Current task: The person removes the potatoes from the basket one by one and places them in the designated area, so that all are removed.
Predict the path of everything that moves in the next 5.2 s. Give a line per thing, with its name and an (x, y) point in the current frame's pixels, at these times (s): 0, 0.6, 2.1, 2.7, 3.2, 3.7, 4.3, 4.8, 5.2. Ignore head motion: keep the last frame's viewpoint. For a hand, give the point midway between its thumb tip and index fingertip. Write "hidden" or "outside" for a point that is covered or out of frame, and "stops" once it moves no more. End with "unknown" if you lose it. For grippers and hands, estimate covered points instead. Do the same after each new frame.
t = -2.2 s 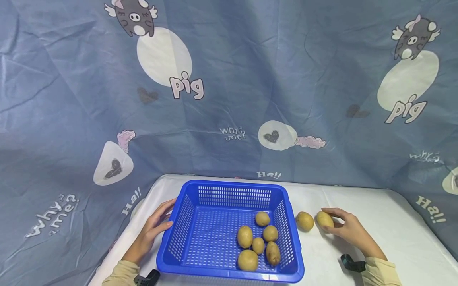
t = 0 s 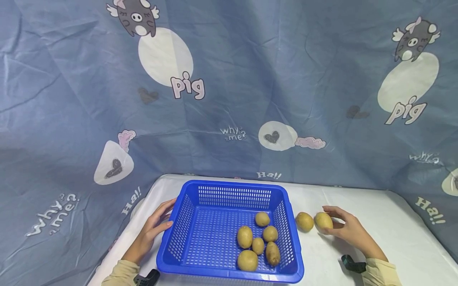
right hand: (316, 218) (318, 208) (263, 210) (246, 219) (239, 228) (235, 236) (235, 239) stops

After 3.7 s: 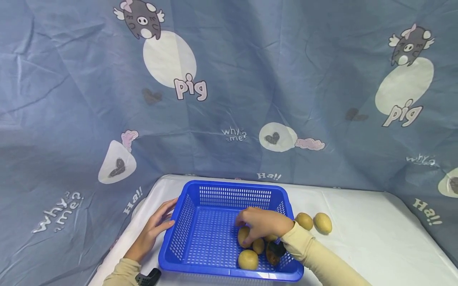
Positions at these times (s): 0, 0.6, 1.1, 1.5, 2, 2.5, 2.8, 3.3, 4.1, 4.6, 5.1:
golden oval potato: (245, 238) (245, 237) (244, 237) (244, 237) (244, 235) (245, 229) (248, 226) (252, 221) (275, 209) (292, 207) (307, 211)
right hand: (235, 235) (236, 239) (236, 240) (237, 240) (237, 238) (237, 230) (240, 227) (244, 221) (268, 209) (285, 206) (299, 211)

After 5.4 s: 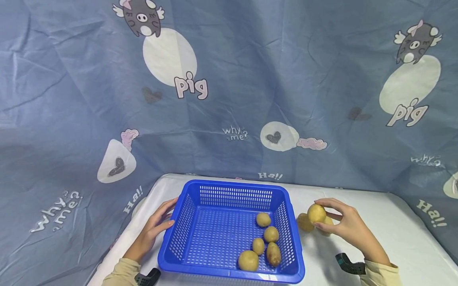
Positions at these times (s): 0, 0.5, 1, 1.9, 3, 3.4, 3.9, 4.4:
golden oval potato: (316, 214) (333, 217) (347, 222) stops
right hand: (309, 214) (325, 215) (339, 220) (336, 224) stops

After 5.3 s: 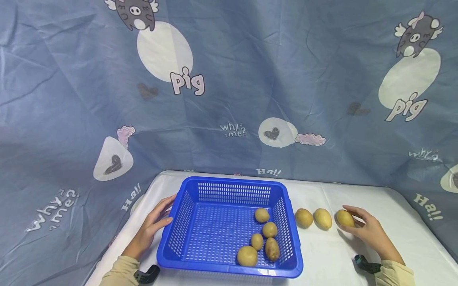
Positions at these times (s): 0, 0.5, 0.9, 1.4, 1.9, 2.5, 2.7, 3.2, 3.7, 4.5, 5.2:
right hand: (335, 217) (340, 212) (335, 208) (322, 205) (299, 209) (272, 215) (262, 220) (248, 232) (239, 245) (240, 261) (239, 261)

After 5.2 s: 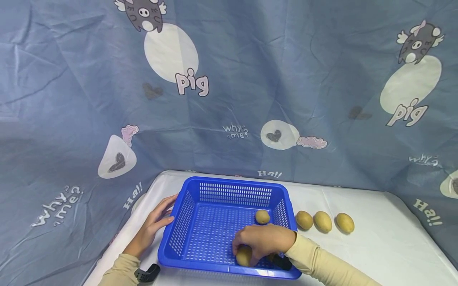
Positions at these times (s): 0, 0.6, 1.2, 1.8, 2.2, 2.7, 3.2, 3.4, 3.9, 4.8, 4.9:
large yellow potato: (245, 256) (243, 252) (243, 244) (243, 234) (244, 229) (254, 222) (268, 221) (274, 220) (286, 223) (302, 228) (304, 228)
right hand: (239, 262) (236, 255) (236, 247) (237, 235) (239, 228) (250, 221) (264, 219) (271, 219) (283, 222) (300, 226) (301, 227)

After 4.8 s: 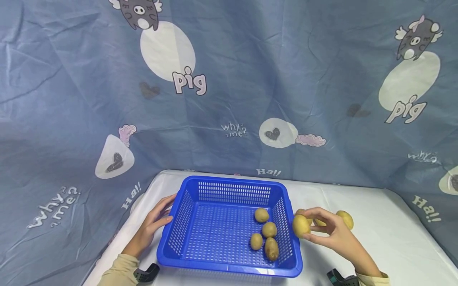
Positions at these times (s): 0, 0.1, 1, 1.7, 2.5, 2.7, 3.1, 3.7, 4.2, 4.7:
large yellow potato: (301, 226) (303, 226) (309, 242) (310, 247) stops
right hand: (299, 225) (300, 225) (304, 240) (304, 245) (305, 245) (306, 244) (306, 243) stops

